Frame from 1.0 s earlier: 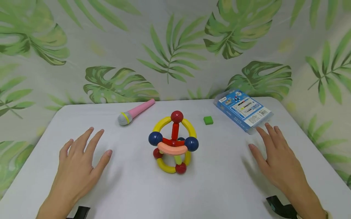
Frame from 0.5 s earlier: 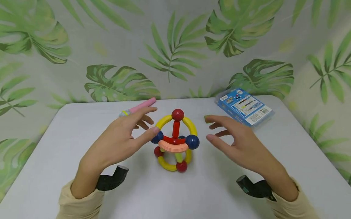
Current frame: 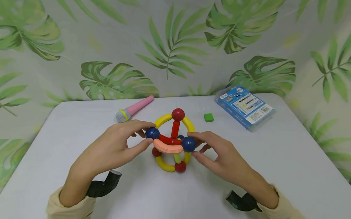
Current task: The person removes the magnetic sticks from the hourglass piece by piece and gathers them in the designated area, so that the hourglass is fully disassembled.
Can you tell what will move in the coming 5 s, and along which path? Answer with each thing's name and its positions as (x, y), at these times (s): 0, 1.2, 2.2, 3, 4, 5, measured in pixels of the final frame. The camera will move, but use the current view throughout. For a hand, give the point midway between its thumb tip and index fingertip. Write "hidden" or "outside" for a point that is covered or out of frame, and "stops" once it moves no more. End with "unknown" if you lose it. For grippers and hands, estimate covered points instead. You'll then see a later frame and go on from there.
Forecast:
yellow curved magnetic stick: (189, 125) (193, 135) (203, 131) (206, 126) (209, 124) (202, 129)
yellow curved magnetic stick: (162, 119) (168, 119) (168, 118) (170, 119) (171, 120) (164, 128)
red magnetic ball: (178, 114) (186, 119) (186, 119) (187, 119) (189, 121) (190, 118)
blue magnetic ball: (189, 144) (182, 152) (182, 152) (182, 152) stops
left hand: (157, 135) (162, 129) stops
right hand: (192, 146) (192, 147) (204, 136) (211, 128) (215, 125) (209, 133)

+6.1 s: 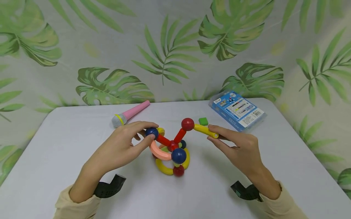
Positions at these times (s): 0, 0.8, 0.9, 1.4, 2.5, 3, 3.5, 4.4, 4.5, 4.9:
magnetic stick hourglass: (173, 147) (173, 147) (173, 148) (173, 148) (173, 148) (164, 147) stops
yellow curved magnetic stick: (206, 130) (199, 133) (200, 132) (211, 137) (202, 146) (204, 144) stops
yellow curved magnetic stick: (161, 131) (161, 132) (161, 132) (161, 132) (160, 133) (153, 130) (153, 130) (155, 129) (156, 128) (159, 130)
red magnetic ball: (188, 125) (179, 130) (179, 130) (179, 131) (178, 131) (168, 129) stops
blue magnetic ball: (179, 156) (177, 159) (177, 159) (177, 160) (176, 159) (165, 161) stops
left hand: (159, 133) (160, 133) (160, 133) (160, 133) (157, 134) (150, 133) (151, 133) (153, 131) stops
right hand: (212, 134) (203, 139) (205, 138) (216, 141) (203, 153) (204, 149) (186, 134) (165, 129) (165, 130) (168, 129)

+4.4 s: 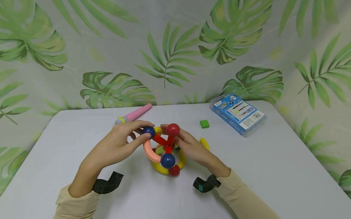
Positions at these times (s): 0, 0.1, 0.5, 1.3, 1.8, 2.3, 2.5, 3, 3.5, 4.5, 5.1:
yellow curved magnetic stick: (158, 130) (158, 130) (161, 131) (163, 130) (180, 130) (200, 135) (205, 136) (214, 134) (215, 137) (213, 145) (210, 147)
right hand: (167, 131) (167, 131) (170, 130) (172, 133) (184, 129) (208, 132) (213, 134) (222, 133) (222, 137) (216, 145) (212, 148)

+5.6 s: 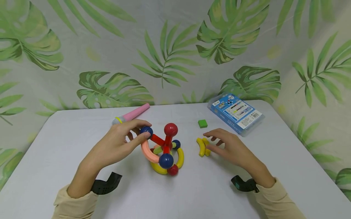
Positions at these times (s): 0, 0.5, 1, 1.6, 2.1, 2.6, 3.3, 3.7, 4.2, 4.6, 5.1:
red magnetic ball: (171, 130) (172, 130) (179, 128) (189, 126) (196, 122) (197, 121) (202, 124) (199, 128) (197, 124) (198, 124) (201, 126)
right hand: (207, 141) (176, 134) (181, 132) (190, 127) (197, 124) (199, 123) (203, 124) (201, 128) (201, 123) (204, 121) (204, 128)

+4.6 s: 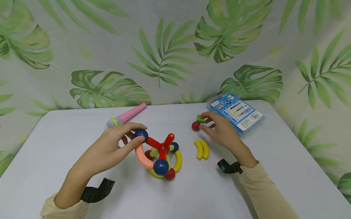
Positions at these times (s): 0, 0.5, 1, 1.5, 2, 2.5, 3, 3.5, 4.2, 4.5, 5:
blue magnetic ball: (161, 167) (161, 167) (161, 167) (163, 168) (164, 168) (165, 169) (169, 164) (184, 152) (183, 151) (186, 151) (190, 154)
right hand: (202, 122) (203, 130) (203, 130) (194, 128) (172, 144) (168, 166) (166, 166) (176, 154) (176, 153) (180, 153) (181, 154)

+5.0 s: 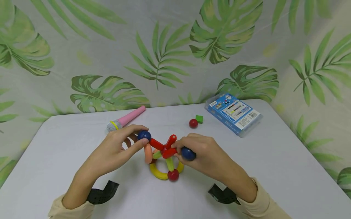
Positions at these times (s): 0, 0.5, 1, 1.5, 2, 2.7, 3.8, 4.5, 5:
blue magnetic ball: (189, 153) (187, 157) (179, 164) (189, 140) (203, 118) (204, 123) stops
right hand: (179, 153) (178, 157) (171, 163) (186, 139) (204, 119) (205, 122) (207, 116) (181, 135) (161, 157)

